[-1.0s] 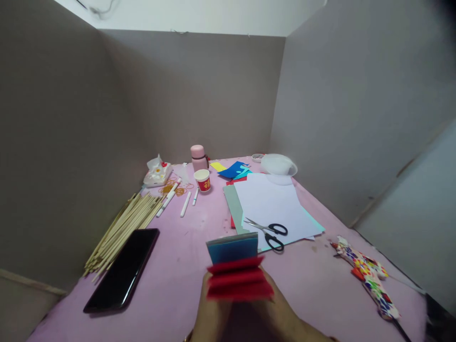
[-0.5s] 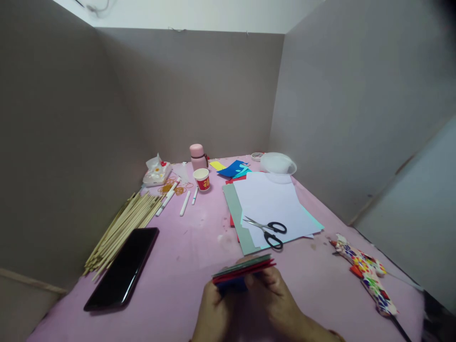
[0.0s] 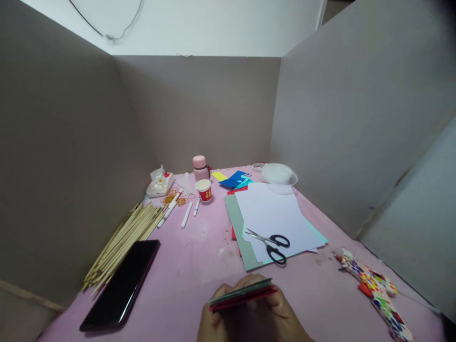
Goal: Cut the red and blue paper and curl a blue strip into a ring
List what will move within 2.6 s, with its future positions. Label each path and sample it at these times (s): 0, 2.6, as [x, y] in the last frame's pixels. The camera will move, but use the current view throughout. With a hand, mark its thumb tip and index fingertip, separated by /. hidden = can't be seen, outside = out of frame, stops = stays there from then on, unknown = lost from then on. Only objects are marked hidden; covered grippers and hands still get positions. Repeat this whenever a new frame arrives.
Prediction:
stack of blue, red and grey paper: [243, 297] [224, 288]
black-handled scissors: [269, 244] [275, 232]
left hand: [242, 293]/[237, 306] [227, 284]/[239, 283]
right hand: [261, 305]/[241, 303] [277, 244]/[271, 236]

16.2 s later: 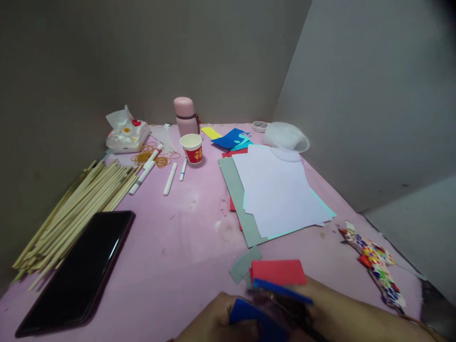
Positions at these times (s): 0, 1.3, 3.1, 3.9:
stack of blue, red and grey paper: hidden [202, 294] [188, 251] [230, 313]
black-handled scissors: [286, 309] [281, 220] [256, 218] [256, 218]
red, blue and grey paper offcuts: [274, 276] [274, 276] [213, 162] [215, 163]
right hand: outside/[258, 311] [298, 235]/[279, 221] [209, 161]/[214, 158] [286, 306]/[275, 313]

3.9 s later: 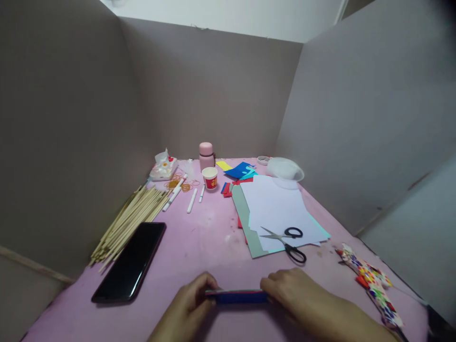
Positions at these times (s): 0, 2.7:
stack of blue, red and grey paper: [239, 297] [250, 273]
left hand: [220, 297]/[217, 301] [255, 267]/[256, 272]
right hand: [283, 300]/[274, 306] [298, 254]/[282, 236]

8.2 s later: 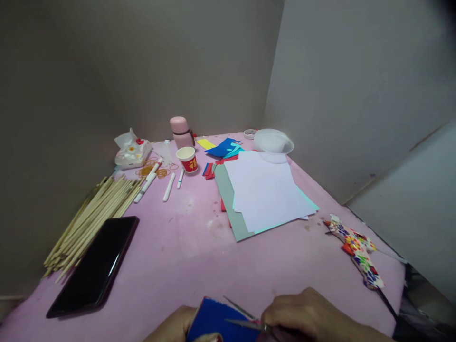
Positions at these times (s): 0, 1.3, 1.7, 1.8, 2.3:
black-handled scissors: [264, 328] [264, 328] [274, 274] [275, 259] [283, 195]
right hand: [275, 341]/outside outside [274, 290]/[269, 280] [273, 281]/[270, 272] [278, 203]/[280, 191]

